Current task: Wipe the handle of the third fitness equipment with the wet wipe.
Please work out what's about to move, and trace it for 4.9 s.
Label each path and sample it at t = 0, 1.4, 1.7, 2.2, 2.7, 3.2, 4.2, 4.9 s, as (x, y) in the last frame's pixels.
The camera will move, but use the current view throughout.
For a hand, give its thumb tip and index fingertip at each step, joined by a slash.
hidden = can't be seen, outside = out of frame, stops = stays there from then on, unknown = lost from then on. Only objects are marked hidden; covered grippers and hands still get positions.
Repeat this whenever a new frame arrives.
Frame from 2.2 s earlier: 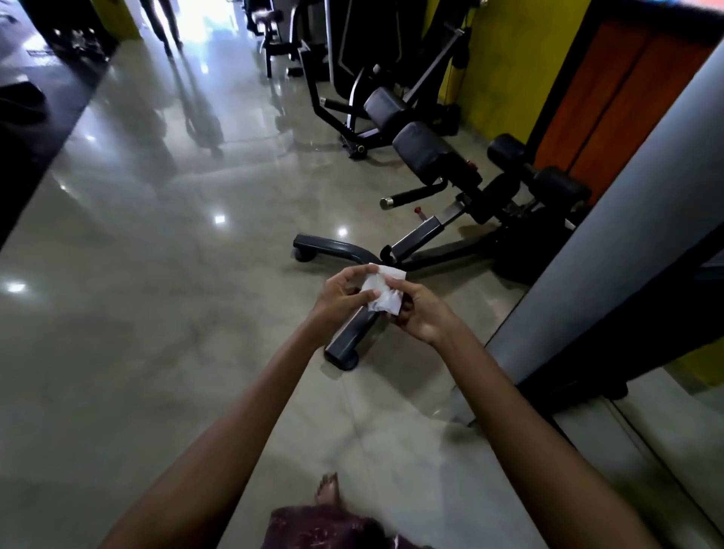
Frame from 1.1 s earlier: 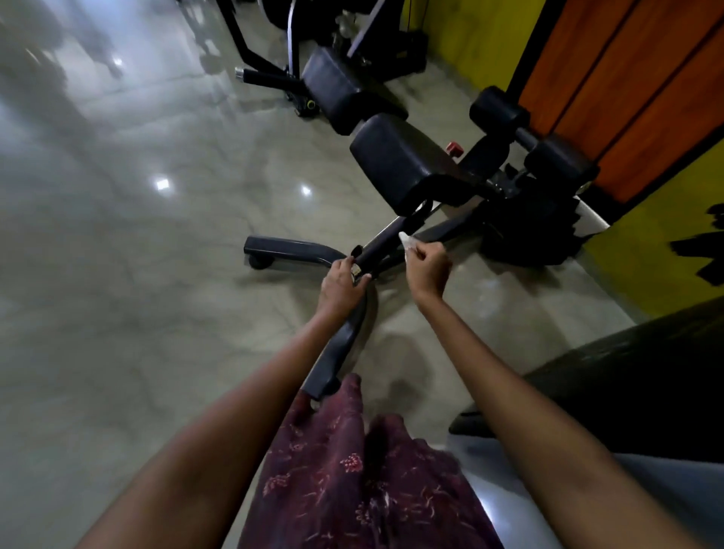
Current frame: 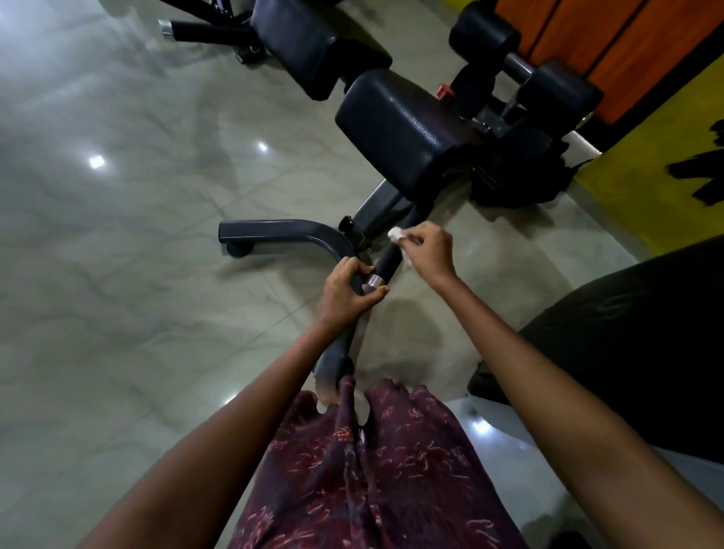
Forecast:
white wet wipe: (397, 237) (399, 227) (412, 211) (405, 221) (377, 260) (380, 274) (374, 277) (405, 224)
left hand: (386, 286)/(368, 280) (398, 265)/(375, 262) (399, 273)/(369, 247) (392, 281)/(364, 254) (367, 312)/(353, 279) (362, 321)/(356, 287) (339, 309)/(326, 291) (391, 289)/(368, 242)
right hand: (395, 231)/(401, 236) (399, 231)/(400, 233) (413, 208)/(415, 211) (406, 221)/(407, 222) (383, 263)/(376, 261) (387, 277)/(379, 268) (377, 280)/(368, 277) (406, 225)/(408, 227)

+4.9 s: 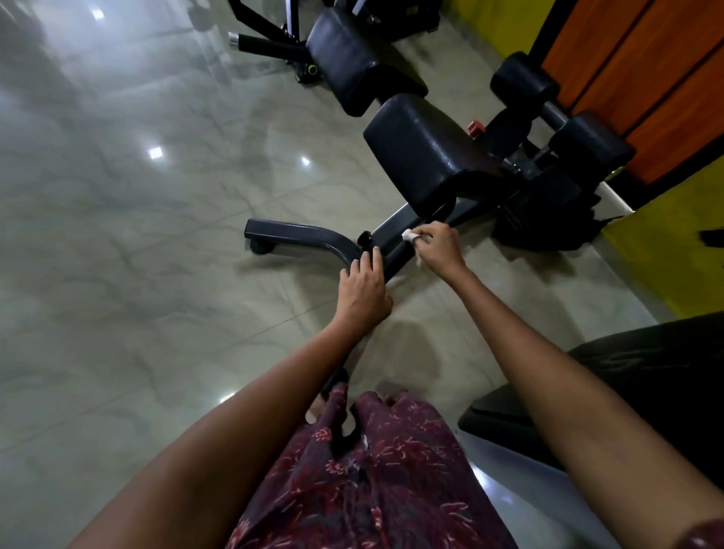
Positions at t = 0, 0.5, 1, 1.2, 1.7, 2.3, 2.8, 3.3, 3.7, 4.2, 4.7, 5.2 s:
white wet wipe: (409, 235) (425, 223) (427, 223) (431, 222) (408, 231) (412, 228) (397, 241) (386, 253) (391, 288) (369, 270) (407, 273) (397, 246)
left hand: (386, 294)/(371, 246) (385, 291)/(372, 238) (381, 299)/(375, 254) (381, 299)/(375, 255) (385, 296)/(376, 260) (386, 287)/(376, 260) (383, 298)/(376, 263) (387, 294)/(380, 256) (388, 298)/(380, 262) (376, 309)/(374, 268) (376, 295)/(376, 273) (395, 279)/(381, 255)
right hand: (411, 237)/(413, 239) (422, 225)/(423, 224) (428, 223)/(427, 221) (432, 223)/(431, 222) (423, 248)/(417, 234) (412, 240)/(418, 232) (405, 263)/(407, 254) (407, 268)/(407, 260) (397, 275)/(397, 268) (383, 287)/(377, 275) (410, 271)/(408, 262) (400, 251)/(398, 244)

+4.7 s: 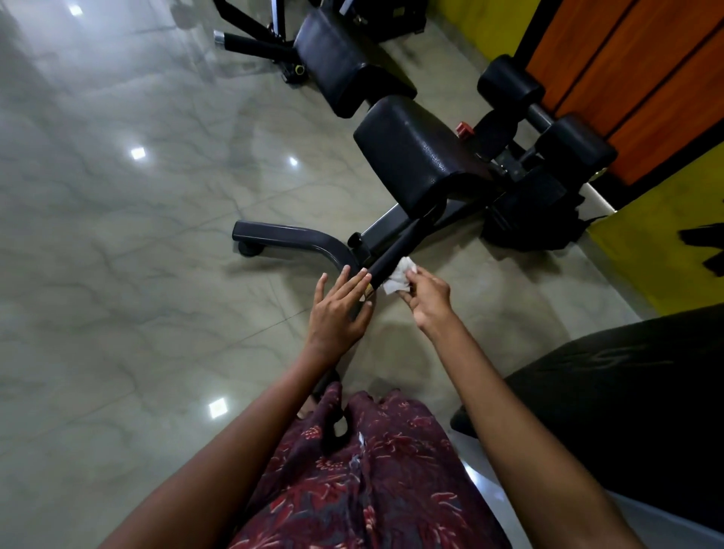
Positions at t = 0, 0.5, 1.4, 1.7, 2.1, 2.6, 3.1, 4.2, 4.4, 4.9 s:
white wet wipe: (399, 276) (389, 249) (394, 242) (397, 238) (385, 249) (388, 247) (399, 239) (370, 288) (371, 281) (368, 287)
left hand: (368, 299)/(368, 276) (387, 282)/(373, 258) (382, 293)/(372, 246) (381, 296)/(364, 279) (382, 293)/(366, 286) (383, 294)/(355, 260) (385, 307)/(356, 261) (343, 303)/(343, 272) (338, 286)/(346, 266) (353, 272)/(379, 251)
right hand: (402, 274)/(400, 265) (392, 254)/(389, 247) (403, 245)/(395, 248) (402, 239)/(395, 241) (399, 256)/(379, 255) (394, 256)/(383, 246) (398, 243)/(391, 246) (386, 298)/(369, 285) (388, 304)/(372, 284) (373, 299)/(371, 278)

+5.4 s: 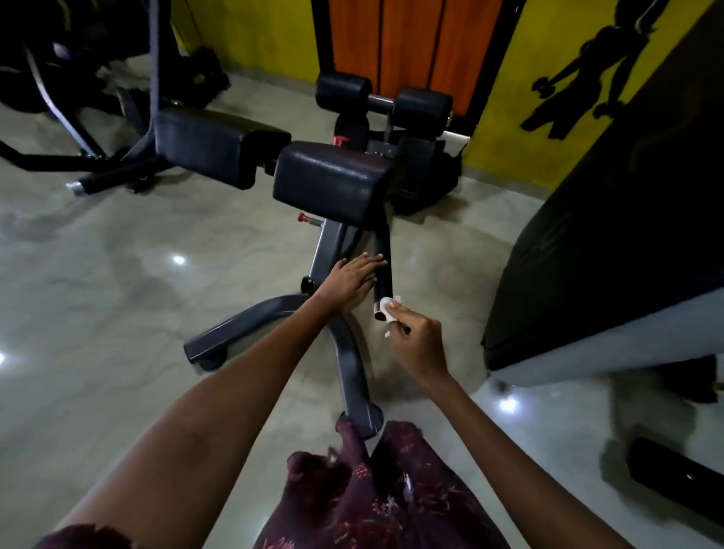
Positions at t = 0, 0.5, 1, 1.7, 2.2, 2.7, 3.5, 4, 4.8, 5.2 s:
white wet wipe: (389, 309) (385, 317) (375, 322) (381, 320) (374, 321) (376, 315) (374, 324) (380, 320) (392, 313) (391, 303)
left hand: (373, 276)/(385, 259) (387, 273)/(397, 264) (386, 282)/(395, 276) (381, 281)/(399, 269) (380, 283)/(398, 271) stops
right hand: (392, 320)/(389, 303) (386, 319)/(389, 314) (387, 314)/(387, 312) (396, 310)/(393, 310) (385, 318)/(388, 320) (389, 313)/(389, 312) (383, 318)/(384, 315) unknown

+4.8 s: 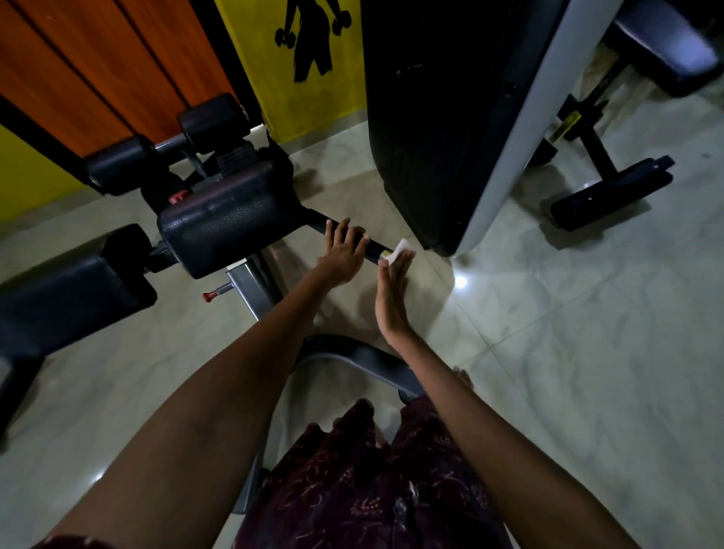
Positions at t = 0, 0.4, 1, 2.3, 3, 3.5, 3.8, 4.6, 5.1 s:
white wet wipe: (399, 251) (389, 248) (383, 302) outside outside outside outside outside outside
left hand: (363, 243)/(361, 232) (362, 243)/(360, 226) (359, 255)/(362, 250) outside outside outside outside outside (15, 478)/outside
right hand: (379, 267)/(402, 254) (387, 252)/(385, 249) (388, 298)/(378, 290) outside outside outside outside outside outside

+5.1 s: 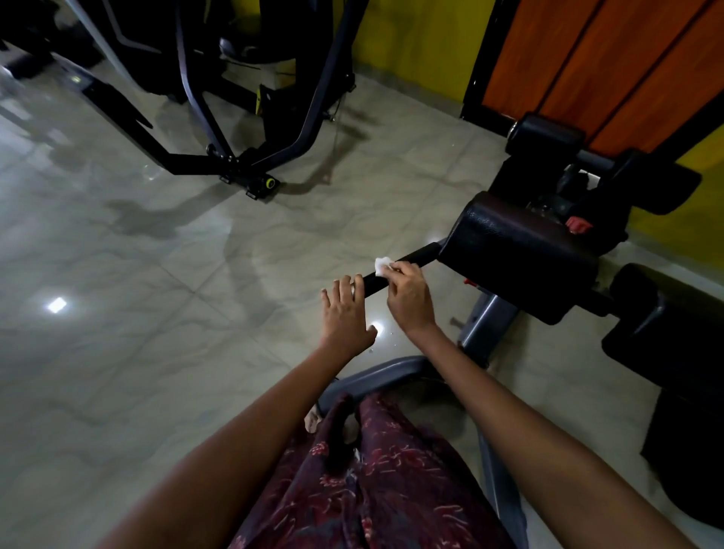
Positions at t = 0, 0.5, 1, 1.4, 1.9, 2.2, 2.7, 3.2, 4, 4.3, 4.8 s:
white wet wipe: (384, 266) (368, 272) (339, 296) (335, 297) (360, 281) (370, 274) (392, 280) (359, 309) (342, 301) (344, 293) (352, 309)
left hand: (374, 323)/(355, 273) (341, 322)/(339, 289) (319, 336)/(300, 307) (337, 329)/(318, 291) (347, 310)/(349, 279) (342, 301)/(348, 296) (380, 287)/(380, 264) (368, 269)/(386, 271) (377, 279)/(402, 278) (380, 280)/(402, 278) (382, 278)/(406, 266)
right hand: (396, 283)/(383, 273) (380, 280)/(370, 273) (366, 307)/(351, 307) (359, 303)/(354, 308) (382, 281)/(372, 275) (382, 281)/(374, 275) (392, 283)/(397, 275) (358, 310)/(363, 306) (337, 305)/(343, 301) (335, 300)/(334, 295) (352, 313)/(361, 306)

